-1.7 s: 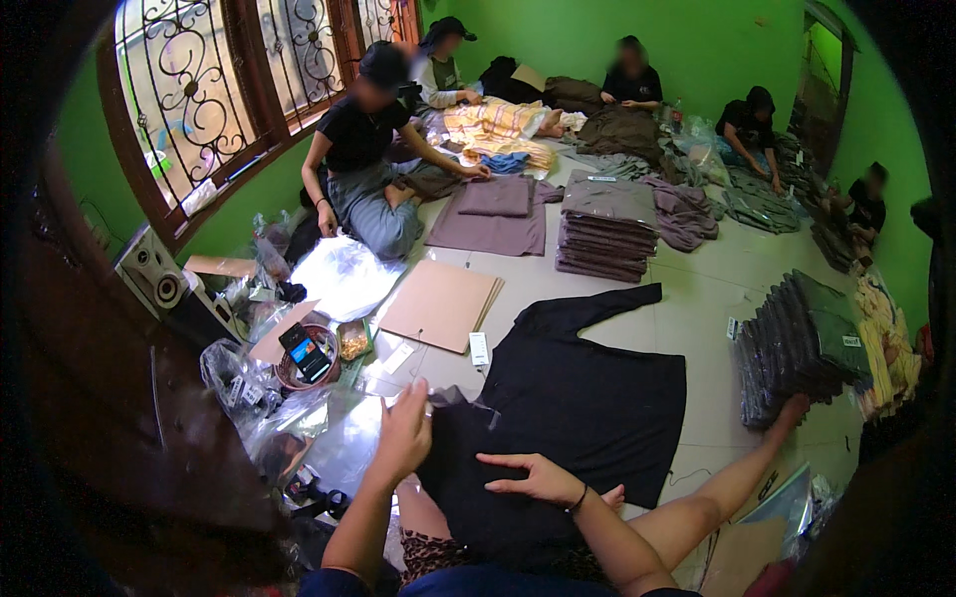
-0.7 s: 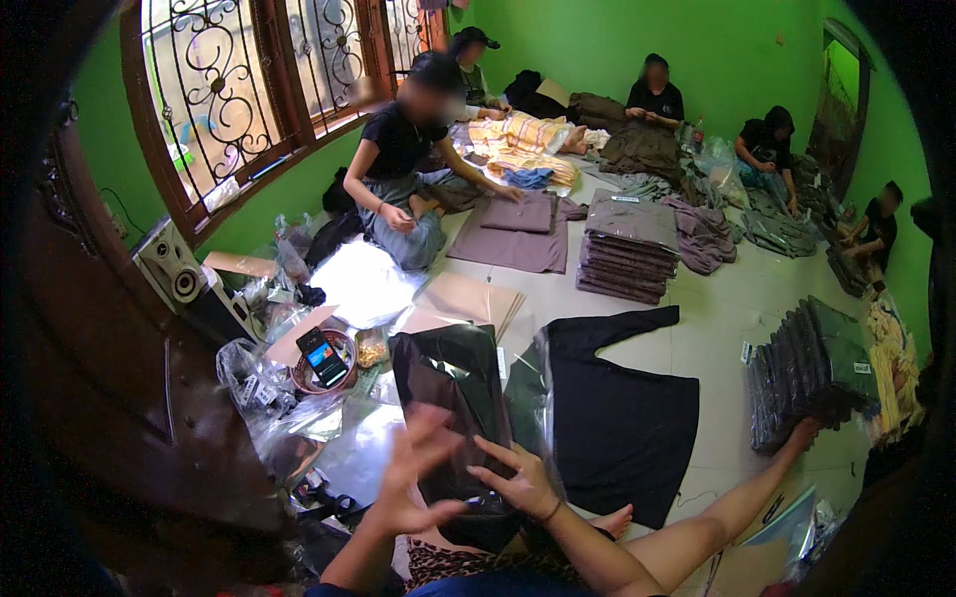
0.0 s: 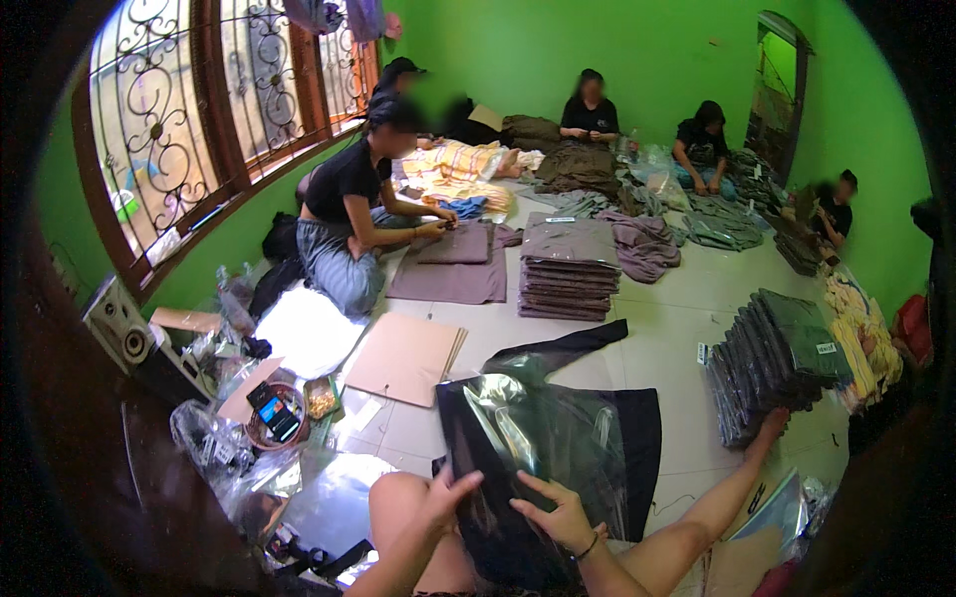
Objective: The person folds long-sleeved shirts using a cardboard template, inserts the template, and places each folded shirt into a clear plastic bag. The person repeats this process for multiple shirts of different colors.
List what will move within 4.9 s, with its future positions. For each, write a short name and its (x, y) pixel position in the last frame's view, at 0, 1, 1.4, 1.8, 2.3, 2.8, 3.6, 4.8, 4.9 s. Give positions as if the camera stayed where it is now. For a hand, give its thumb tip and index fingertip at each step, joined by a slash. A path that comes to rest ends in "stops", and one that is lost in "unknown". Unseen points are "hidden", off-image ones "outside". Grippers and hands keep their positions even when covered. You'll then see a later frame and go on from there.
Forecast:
folded dark green shirt: (500, 470) (546, 458) (543, 449) (554, 453) (554, 443) (553, 438) (564, 471) (565, 406) (566, 402)
clear plastic bag: (526, 455) (563, 447) (558, 447) (556, 453) (553, 452) (552, 445) (573, 458) (563, 425) (564, 419)
left hand: (479, 474)/(471, 460) (530, 483)/(528, 487) (533, 479)/(530, 485) (524, 477)/(526, 478) (503, 473)/(490, 470) (497, 466)/(493, 477) (457, 381)/(456, 350) (525, 483)/(524, 460) (529, 477)/(528, 457)
right hand: (514, 504)/(519, 471) (554, 482)/(573, 452) (556, 481)/(558, 470) (540, 497)/(541, 478) (607, 494)/(612, 495) (603, 502)/(603, 507) (727, 444)/(715, 441) (584, 492)/(592, 471) (592, 480)/(596, 463)

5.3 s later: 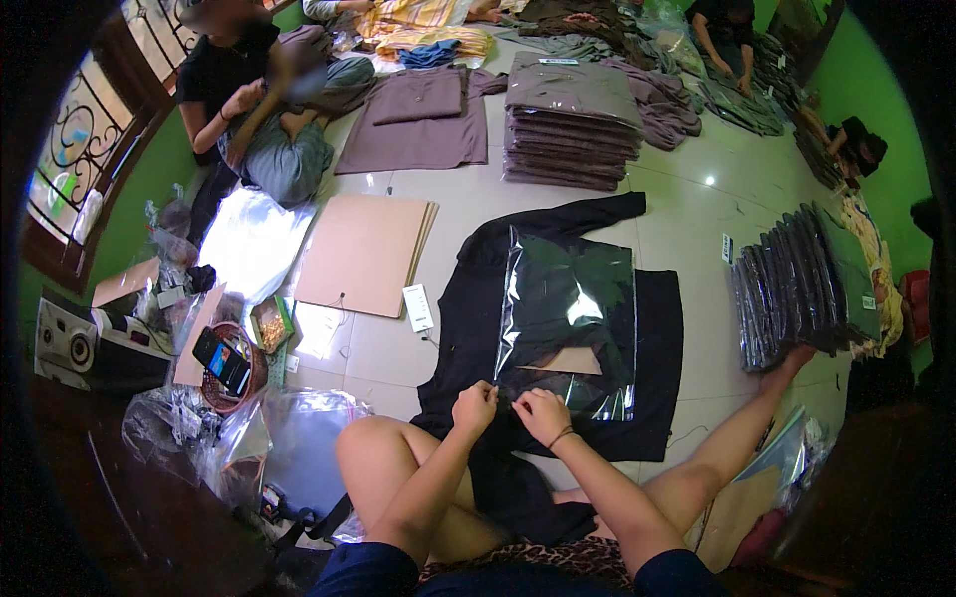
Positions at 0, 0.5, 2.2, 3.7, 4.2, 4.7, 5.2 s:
folded dark green shirt: (568, 298) (569, 299) (570, 304) (560, 384) (549, 387) (547, 389) (635, 435)
clear plastic bag: (568, 321) (569, 322) (568, 314) (560, 384) (549, 387) (547, 389) (635, 435)
left hand: (496, 390)/(490, 396) (493, 391)/(489, 396) (486, 348)/(478, 354) (553, 387)/(554, 364) (556, 401)/(561, 373) (488, 393)/(474, 383) (596, 522)/(617, 489)
right hand: (516, 406)/(523, 407) (497, 405)/(496, 399) (624, 363)/(624, 370) (581, 394)/(587, 375) (555, 401)/(566, 375) (556, 400)/(570, 382) (606, 493)/(628, 455)

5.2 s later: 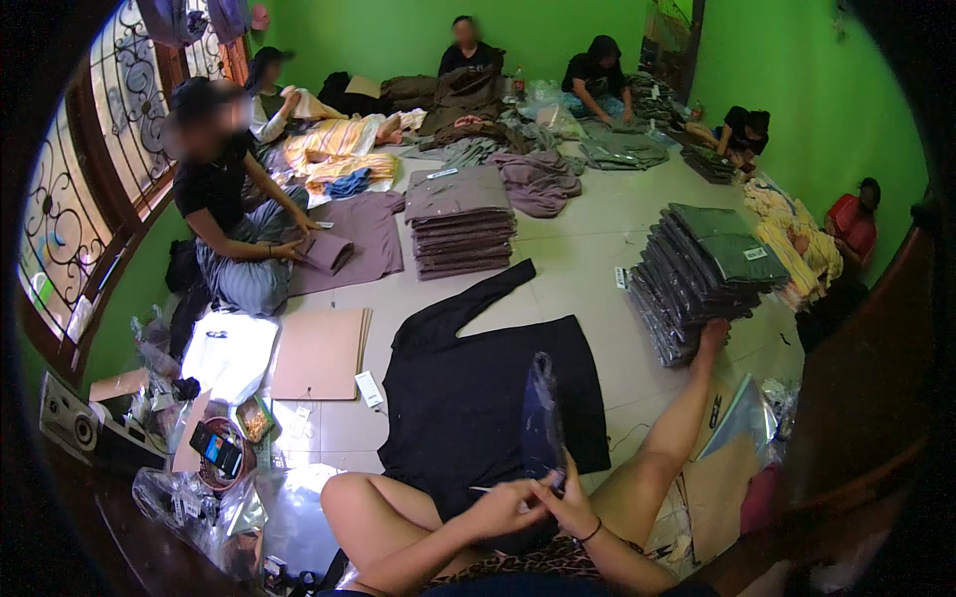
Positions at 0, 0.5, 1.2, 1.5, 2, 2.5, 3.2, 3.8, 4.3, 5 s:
folded dark green shirt: (541, 425) (731, 451) (727, 242) (734, 248) (733, 240) stops
clear plastic bag: (541, 425) (731, 451) (727, 242) (734, 248) (733, 240) stops
left hand: (541, 507)/(550, 477) (454, 485)/(452, 477) (439, 482)/(434, 482) (439, 482)/(435, 483) (440, 482)/(437, 479) (446, 477)/(439, 474) (460, 446)/(437, 411) (460, 403)/(435, 378) (446, 477)/(430, 480) (447, 478)/(431, 471)
right hand: (540, 482)/(554, 452) (763, 444)/(756, 436) (755, 294)/(749, 267) (771, 295)/(778, 273) (712, 275)/(716, 254) (728, 275)/(725, 252) (545, 442)/(549, 410) (535, 395)/(548, 370) (650, 448)/(653, 443) (724, 507)/(727, 506)

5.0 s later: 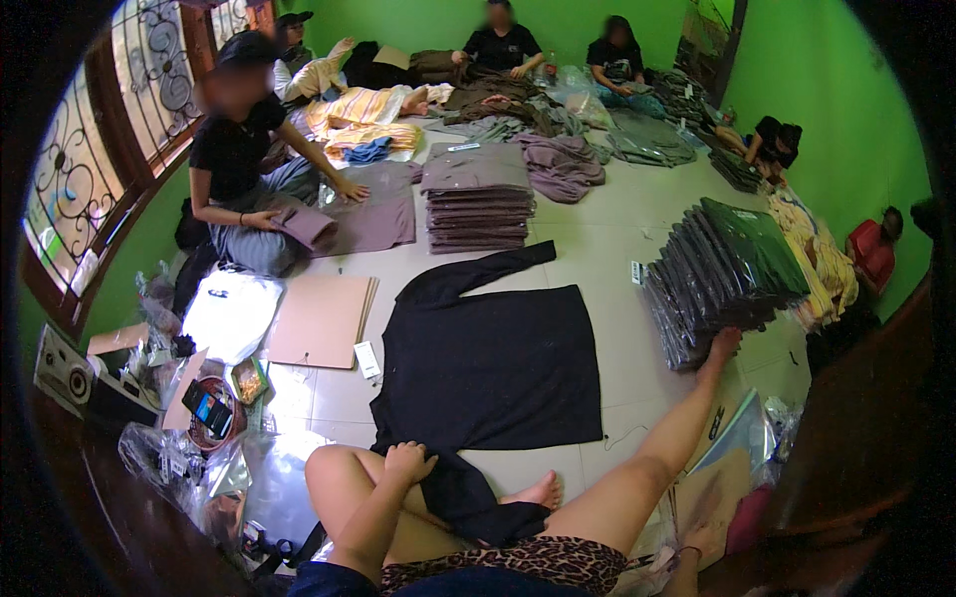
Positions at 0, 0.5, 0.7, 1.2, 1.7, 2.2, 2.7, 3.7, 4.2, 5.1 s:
black long-sleeved shirt: (488, 366) (488, 366) (488, 366) (488, 366) (488, 366) (488, 366) (488, 366) (489, 351) (512, 357) (509, 376)
brown cardboard template: (713, 504) (717, 512) (728, 510) (409, 360) (420, 365) (438, 365) (435, 364) (444, 370) stops
left hand: (437, 459)/(421, 450) (449, 452)/(435, 448) (450, 452)/(437, 442) (402, 418)/(397, 416) (446, 399)/(420, 383) (457, 389)/(429, 367) (464, 390)/(430, 365) (431, 409)/(421, 390) (421, 425)/(410, 403) (410, 432)/(412, 417)
right hand: (712, 523)/(715, 522) (774, 479)/(777, 472) (760, 434)/(763, 423) (432, 425)/(435, 420) (491, 393)/(502, 387) (512, 412)/(522, 388) (511, 424)/(518, 410) (532, 367)/(510, 370) (601, 435)/(603, 428) (605, 420)/(612, 412)

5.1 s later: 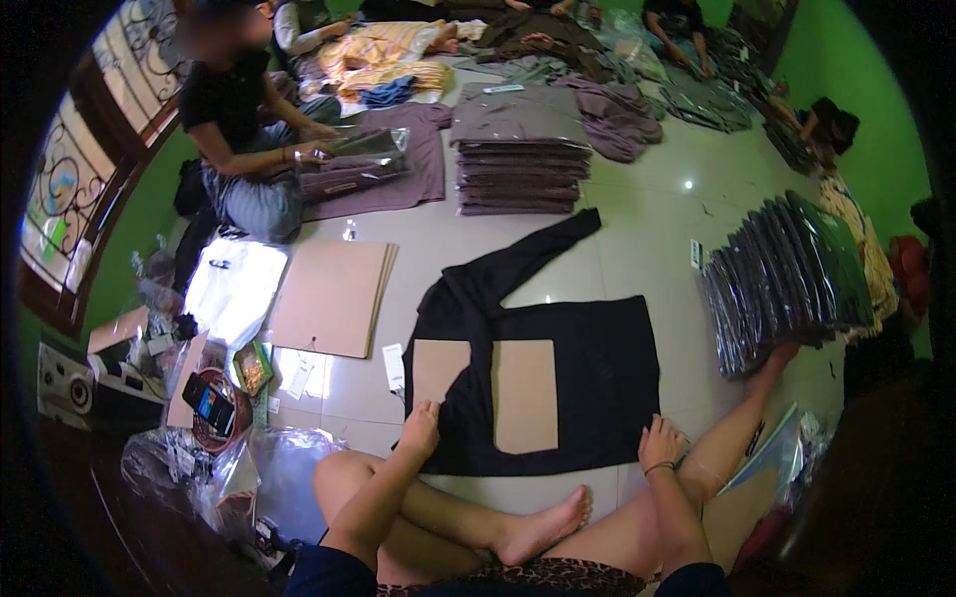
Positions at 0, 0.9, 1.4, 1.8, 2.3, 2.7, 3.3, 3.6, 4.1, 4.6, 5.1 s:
black long-sleeved shirt: (550, 376) (506, 369) (523, 377) (555, 387) (563, 391) (554, 379) (528, 387) (519, 390) (515, 387) (515, 408) (496, 399)
left hand: (431, 429)/(433, 411) (461, 396)/(444, 392) (435, 409)/(439, 392) (419, 415)/(420, 397) (448, 450)/(453, 431) (432, 345)/(424, 338) (421, 363)/(416, 350) (431, 373)/(424, 355) (438, 365)/(436, 365) (486, 393)/(473, 353) (469, 383)/(492, 409)
right hand: (646, 427)/(655, 417) (537, 302)/(529, 298) (609, 309)/(600, 315) (667, 377)/(645, 367) (645, 401)/(643, 388) (618, 368)/(616, 361) (639, 355)/(638, 345) (603, 340)/(604, 330) (576, 307)/(550, 297) (553, 521)/(541, 500) (494, 451)/(486, 450)

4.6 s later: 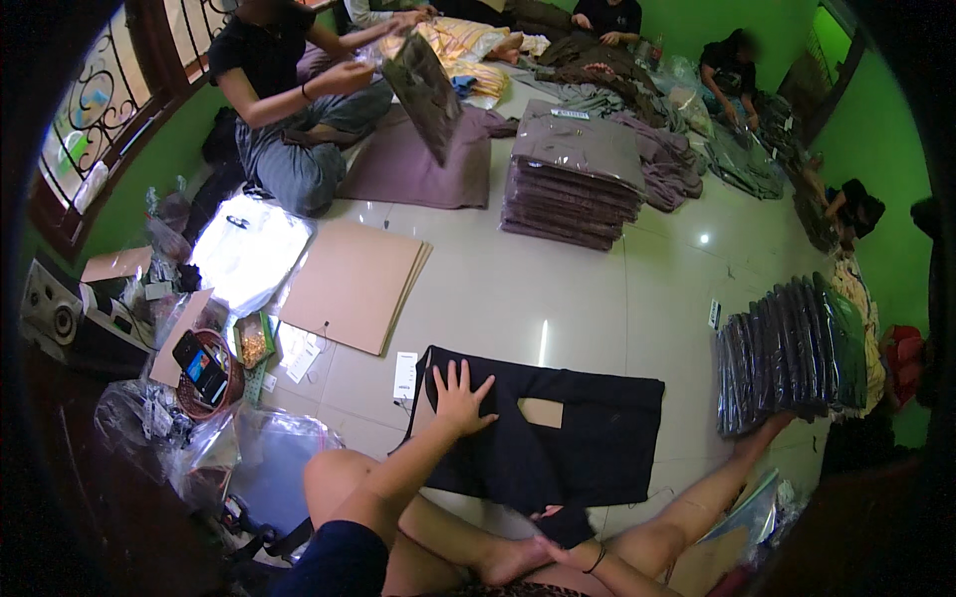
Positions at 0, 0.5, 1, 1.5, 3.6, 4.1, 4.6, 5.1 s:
black long-sleeved shirt: (530, 436) (521, 427) (523, 432) (521, 434) (528, 429) (535, 426) (502, 411) (514, 420)
brown cardboard template: (538, 412) (538, 412) (538, 412) (538, 412) (538, 412) (538, 412) (538, 412) (495, 363)
left hand: (495, 414)/(490, 371) (482, 401)/(497, 430) (500, 420)/(502, 401) (502, 428)/(504, 402) (510, 392)/(516, 367) (622, 408)/(619, 389) (423, 383)/(418, 353) (466, 452)/(461, 442)
right hand: (540, 549)/(533, 527) (498, 474)/(490, 471) (513, 457)/(530, 454) (542, 541)/(554, 555) (616, 461)/(642, 439) (611, 487)/(623, 486) (531, 491)/(533, 470) (481, 508)/(497, 487)

